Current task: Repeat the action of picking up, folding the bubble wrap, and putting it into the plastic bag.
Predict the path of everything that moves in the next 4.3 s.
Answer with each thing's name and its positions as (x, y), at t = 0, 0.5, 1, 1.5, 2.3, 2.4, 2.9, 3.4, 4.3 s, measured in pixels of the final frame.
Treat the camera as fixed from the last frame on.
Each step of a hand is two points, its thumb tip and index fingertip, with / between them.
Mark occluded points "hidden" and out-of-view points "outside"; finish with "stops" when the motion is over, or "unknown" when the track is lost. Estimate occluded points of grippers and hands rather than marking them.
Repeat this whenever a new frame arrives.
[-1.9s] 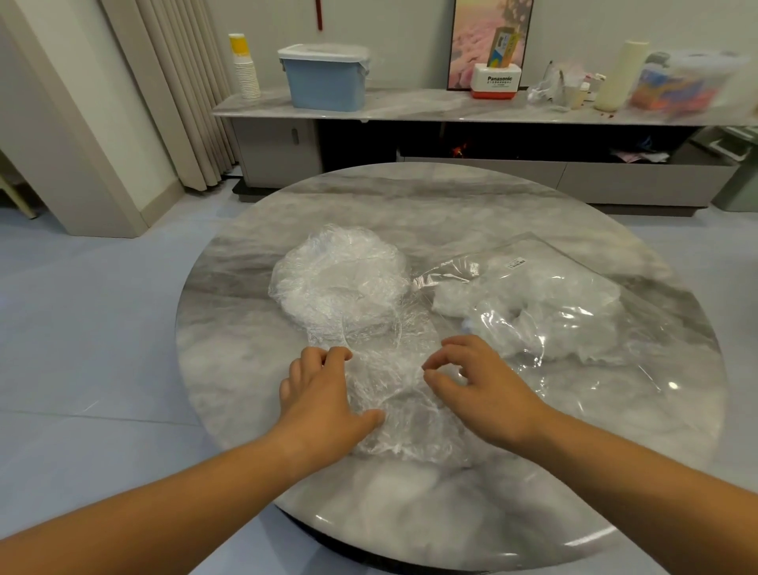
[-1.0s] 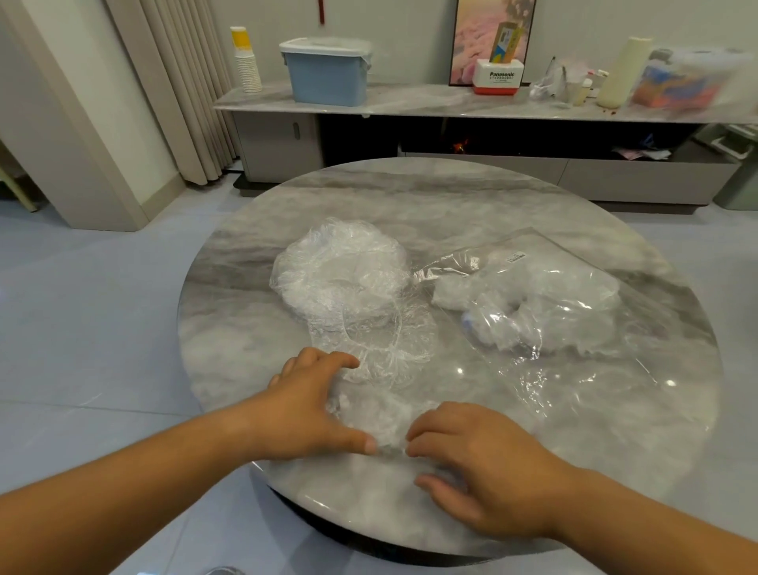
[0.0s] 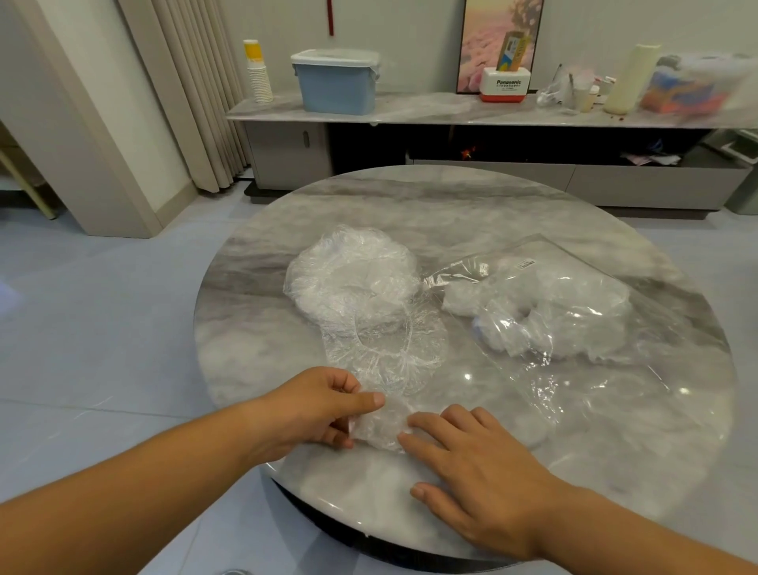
clear crinkled plastic wrap: (387, 423) (418, 421) (427, 411) (429, 422) (441, 378) (452, 381) (456, 400) (449, 397) (541, 376)
left hand: (389, 403)/(365, 407) (413, 411)/(413, 402) (411, 414)/(414, 395) (418, 384)/(400, 371) (445, 376)/(448, 361) (456, 383)/(461, 361) (456, 406)/(485, 384) (441, 338)/(465, 381) (536, 357)/(540, 321)
right hand: (413, 487)/(403, 440) (434, 485)/(417, 449) (456, 506)/(424, 464) (454, 511)/(439, 469) (483, 387)/(462, 384) (494, 375)/(463, 378) (505, 413)/(468, 391) (491, 434)/(462, 391) (620, 344)/(556, 363)

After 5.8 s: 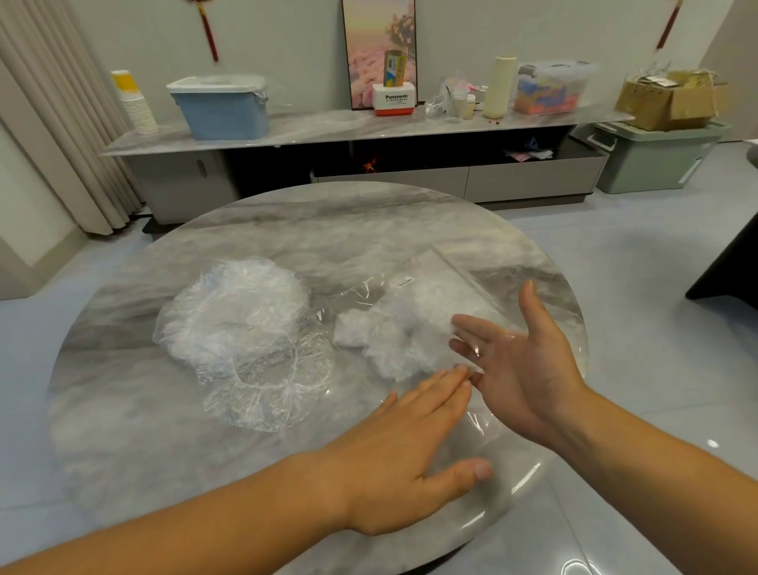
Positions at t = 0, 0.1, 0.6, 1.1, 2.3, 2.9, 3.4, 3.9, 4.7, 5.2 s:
clear crinkled plastic wrap: (268, 379) (268, 379) (268, 379) (268, 379) (254, 403) (271, 430) (268, 426) (271, 444) (275, 428) (258, 444)
left hand: (487, 467)/(475, 376) (479, 477)/(470, 383) (458, 488)/(452, 392) (454, 476)/(458, 394) (230, 476)/(245, 444) (239, 456)/(226, 445) (239, 456)/(222, 442) (245, 471)/(227, 449) (263, 424)/(226, 386) (259, 426)/(212, 378)
right hand: (526, 283)/(448, 321) (522, 278)/(447, 314) (505, 280)/(451, 313) (502, 323)/(475, 351) (277, 474)/(290, 467) (297, 436)/(288, 435) (300, 453)/(286, 451) (304, 465)/(291, 460) (267, 398)/(263, 395) (260, 473)/(259, 449)

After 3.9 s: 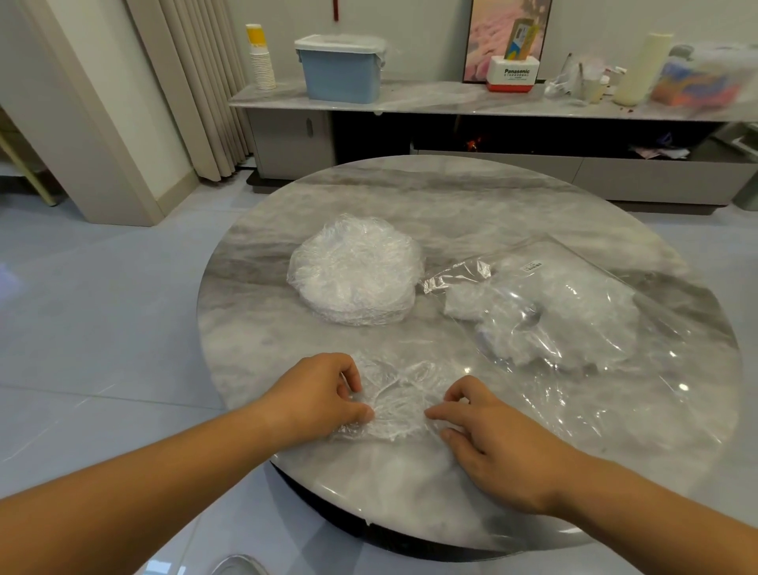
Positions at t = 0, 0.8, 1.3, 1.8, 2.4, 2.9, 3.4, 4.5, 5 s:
clear crinkled plastic wrap: (397, 397) (398, 383) (384, 394) (391, 409) (385, 413) (372, 412) (371, 415) (425, 415) (411, 413)
left hand: (374, 415)/(358, 392) (392, 376)/(355, 334) (387, 377)/(342, 324) (397, 381)/(355, 349) (376, 404)/(320, 394) (372, 406)/(345, 393) (364, 390)/(343, 395) (416, 384)/(402, 368) (416, 400)/(409, 398)
right hand: (438, 424)/(418, 416) (410, 353)/(398, 349) (407, 420)/(394, 398) (413, 473)/(394, 436) (420, 490)/(401, 447) (391, 474)/(379, 432) (395, 472)/(377, 430) (447, 501)/(434, 460) (460, 491)/(439, 439)

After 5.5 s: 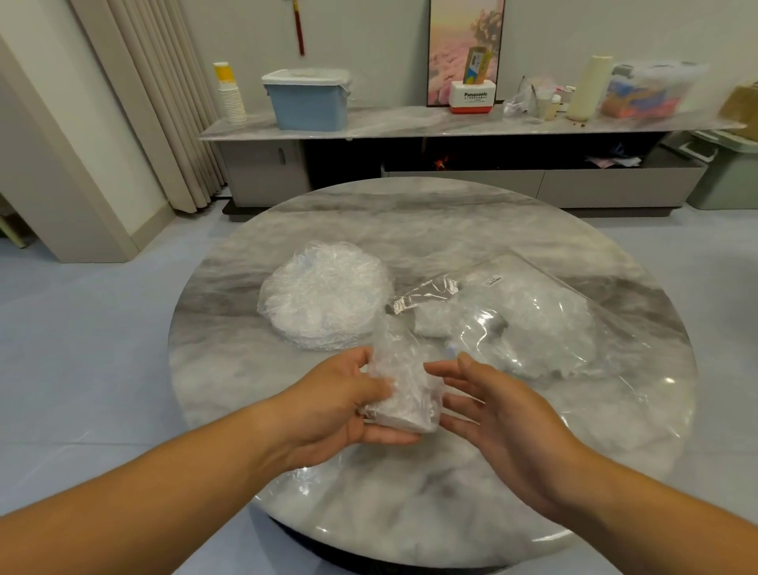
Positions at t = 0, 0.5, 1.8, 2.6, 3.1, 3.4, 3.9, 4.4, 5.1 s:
clear crinkled plastic wrap: (404, 382) (409, 393) (384, 433) (445, 378) (508, 368) (577, 374) (635, 377) hidden hidden
left hand: (397, 396)/(412, 362) (403, 415)/(411, 371) (397, 405)/(403, 414) (444, 362)/(451, 351) (505, 365)/(507, 332) (570, 355)/(562, 337) (644, 439)/(627, 392) (601, 446)/(585, 364) (585, 468)/(576, 383)
right hand: (456, 360)/(425, 369) (448, 368)/(425, 378) (420, 496)/(402, 424) (493, 355)/(450, 381) (577, 350)/(517, 368) (658, 335)/(594, 372) (730, 350)/(648, 383) (703, 307)/(600, 324) (685, 298)/(600, 314)

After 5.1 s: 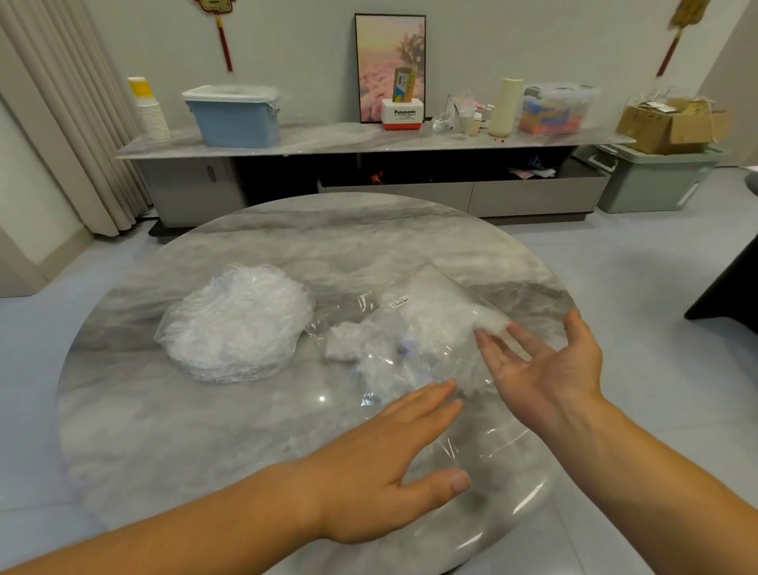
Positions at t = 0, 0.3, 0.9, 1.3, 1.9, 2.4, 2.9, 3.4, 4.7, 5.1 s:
clear crinkled plastic wrap: hidden hidden hidden hidden hidden hidden hidden (243, 441) (280, 439) (282, 443)
left hand: (467, 478)/(467, 393) (463, 479)/(467, 397) (454, 477)/(457, 401) (404, 409)/(418, 384) (224, 385)/(220, 361) (224, 390)/(228, 368) (207, 401)/(220, 363) (235, 572)/(269, 527) (264, 454)/(243, 414) (272, 450)/(243, 401)
right hand: (562, 303)/(498, 321) (562, 320)/(494, 325) (542, 342)/(511, 364) (457, 336)/(438, 360) (297, 463)/(336, 458) (301, 455)/(328, 451) (300, 458)/(305, 430) (314, 541)/(307, 508) (290, 523)/(286, 493) (288, 404)/(298, 428)

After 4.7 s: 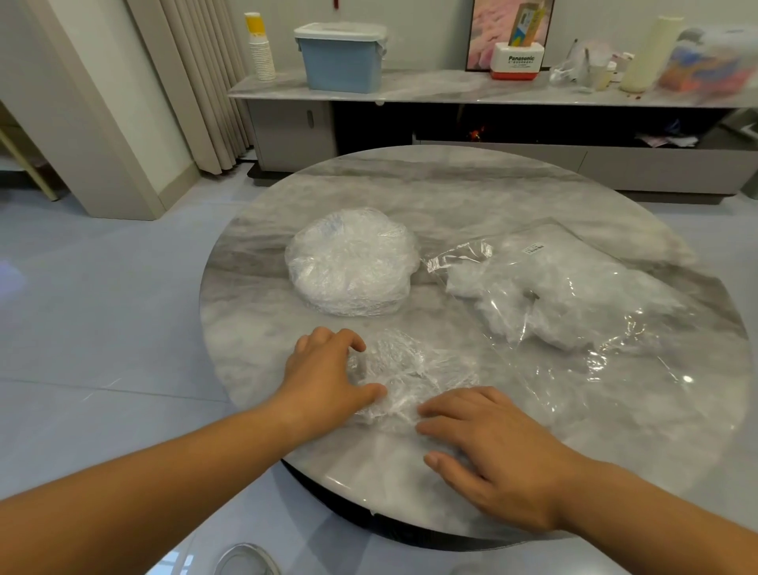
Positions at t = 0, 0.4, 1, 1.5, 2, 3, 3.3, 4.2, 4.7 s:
clear crinkled plastic wrap: (406, 377) (401, 382) (376, 392) (372, 421) (376, 400) (411, 395) (414, 402) (418, 422) (434, 354)
left hand: (387, 388)/(366, 348) (392, 386)/(362, 336) (382, 385)/(356, 341) (395, 411)/(365, 391) (363, 379)/(336, 384) (382, 368)/(398, 371) (398, 390)/(412, 376) (418, 404)/(408, 398) (426, 355)/(426, 350)
right hand: (427, 455)/(410, 428) (415, 346)/(416, 371) (409, 424)/(400, 412) (410, 503)/(398, 459) (418, 475)/(407, 431) (415, 483)/(397, 446) (433, 477)/(412, 434) (462, 488)/(437, 422) (479, 352)/(455, 351)

